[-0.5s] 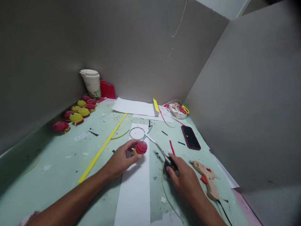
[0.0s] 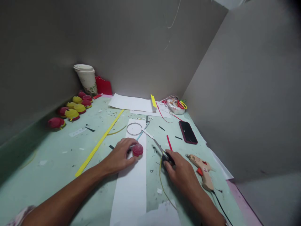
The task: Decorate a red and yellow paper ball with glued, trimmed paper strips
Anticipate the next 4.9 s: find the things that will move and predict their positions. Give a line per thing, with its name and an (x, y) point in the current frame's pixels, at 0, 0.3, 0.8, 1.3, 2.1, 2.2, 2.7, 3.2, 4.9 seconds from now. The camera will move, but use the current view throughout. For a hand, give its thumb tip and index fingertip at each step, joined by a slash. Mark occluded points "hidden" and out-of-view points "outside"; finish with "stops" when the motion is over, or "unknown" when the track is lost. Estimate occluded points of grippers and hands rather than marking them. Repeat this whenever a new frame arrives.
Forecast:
black-handled scissors: (165, 154) (169, 151) (172, 154) (175, 151) (171, 152) (169, 153) (172, 153) (174, 155) (219, 155)
thin curved yellow paper strip: (161, 184) (161, 184) (161, 184) (161, 184) (159, 166) (159, 168) (161, 182) (152, 180) hidden
left hand: (138, 157)/(140, 146) (138, 160)/(141, 145) (163, 179)/(159, 180) (162, 171)/(158, 170) (163, 164)/(161, 176) (164, 167)/(160, 181) (168, 180)/(162, 184) (164, 172)/(159, 173) (170, 179)/(169, 183)
right hand: (168, 162)/(165, 151) (172, 159)/(169, 148) (171, 156)/(168, 149) (175, 152)/(173, 146) (170, 155)/(166, 148) (168, 157)/(164, 149) (165, 160)/(167, 150) (164, 163)/(168, 151) (214, 175)/(203, 158)

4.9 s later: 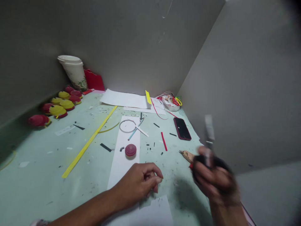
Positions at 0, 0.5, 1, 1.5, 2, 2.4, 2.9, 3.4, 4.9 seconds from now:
black-handled scissors: (210, 153) (168, 144) (166, 145) (163, 154) (169, 181) (167, 183) (166, 182) (169, 182) (169, 185)
thin curved yellow paper strip: hidden (149, 180) (148, 183) (131, 196) (125, 200) (125, 201) (124, 200) (125, 200) (135, 193)
left hand: (162, 177)/(161, 181) (141, 188)/(145, 193) (117, 197)/(125, 187) (151, 167)/(151, 169) (149, 164)/(147, 170) (149, 163)/(147, 169) (149, 164)/(147, 170) (151, 165)/(150, 167) (149, 170)/(151, 164)
right hand: (205, 173)/(194, 155) (164, 149)/(163, 142) (161, 152)/(160, 143) (158, 160)/(158, 152) (168, 195)/(164, 187) (165, 200)/(162, 189) (163, 198)/(160, 189) (167, 196)/(163, 186) (169, 201)/(163, 191)

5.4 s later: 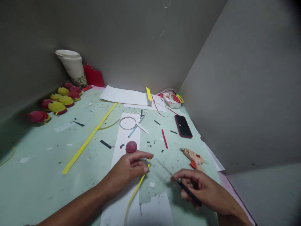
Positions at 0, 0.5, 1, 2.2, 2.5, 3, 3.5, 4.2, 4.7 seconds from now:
black-handled scissors: (176, 180) (161, 154) stops
thin curved yellow paper strip: (135, 191) (139, 188) (145, 188) (147, 178) stops
small yellow paper snippet: hidden hidden hidden (144, 164) (144, 164) (142, 162) (142, 163) (133, 174) (125, 180)
left hand: (150, 168)/(153, 158) (154, 161)/(155, 148) (154, 159)/(154, 145) (147, 164)/(145, 155) (143, 158)/(142, 153) (143, 160)/(142, 167) (142, 163)/(141, 169) (125, 136)/(127, 133) (130, 152)/(138, 143)
right hand: (176, 192)/(170, 180) (166, 160)/(162, 150) (147, 175)/(149, 183) (146, 160)/(147, 165) (147, 159)/(148, 165) (147, 157)/(147, 164) (146, 163)/(145, 168) (138, 171)/(137, 178) (133, 176)/(132, 179)

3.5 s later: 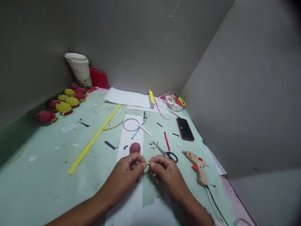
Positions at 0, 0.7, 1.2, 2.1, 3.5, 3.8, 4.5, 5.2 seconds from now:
red and yellow paper ball: (135, 149) (135, 149) (135, 149) (151, 149) (148, 148) stops
small yellow paper snippet: (148, 163) (138, 174) (130, 180) (134, 181) stops
beige hot glue gun: (198, 164) (198, 164) (198, 164) (198, 164) (183, 159) (175, 162) stops
left hand: (147, 164)/(146, 169) (131, 137)/(132, 134) (135, 153)/(142, 144) (149, 151)/(153, 150) (146, 148)/(151, 148) (147, 148)/(152, 153) stops
right hand: (150, 164)/(150, 168) (142, 172)/(141, 178) (137, 177)/(136, 180) (149, 159)/(151, 145) (176, 175)/(172, 169) (168, 176)/(163, 170) stops

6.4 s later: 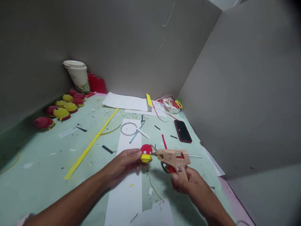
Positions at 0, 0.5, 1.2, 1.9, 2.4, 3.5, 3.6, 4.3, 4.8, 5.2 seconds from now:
red and yellow paper ball: (146, 153) (138, 141) (136, 141) (135, 142) (135, 141) (135, 142) (135, 143) (138, 144) stops
small yellow paper snippet: (131, 185) (131, 185) (131, 185) (131, 189) (130, 187) hidden hidden (142, 148) (141, 151) (140, 152)
beige hot glue gun: (176, 160) (208, 163) (198, 166) stops
left hand: (145, 153)/(150, 157) (136, 142)/(138, 144) (133, 141)/(136, 144) (133, 143)/(135, 144) (133, 141)/(135, 144) (133, 142)/(135, 145) (133, 142)/(136, 144) (136, 145)/(140, 142) (137, 148)/(140, 141) (137, 148)/(140, 141)
right hand: (171, 172)/(167, 175) (203, 167)/(207, 180) (170, 181)/(167, 180) (137, 187)/(134, 188) (137, 191)/(133, 189) (137, 193)/(131, 192) (137, 194)/(130, 193) (142, 152)/(151, 150) stops

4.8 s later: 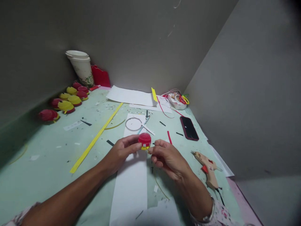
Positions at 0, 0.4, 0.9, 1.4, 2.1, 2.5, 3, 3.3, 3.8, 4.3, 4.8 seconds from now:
right hand: (148, 151)/(157, 147) (148, 151)/(157, 148) (148, 151)/(156, 148) (148, 150)/(157, 150) (147, 149)/(148, 156) stops

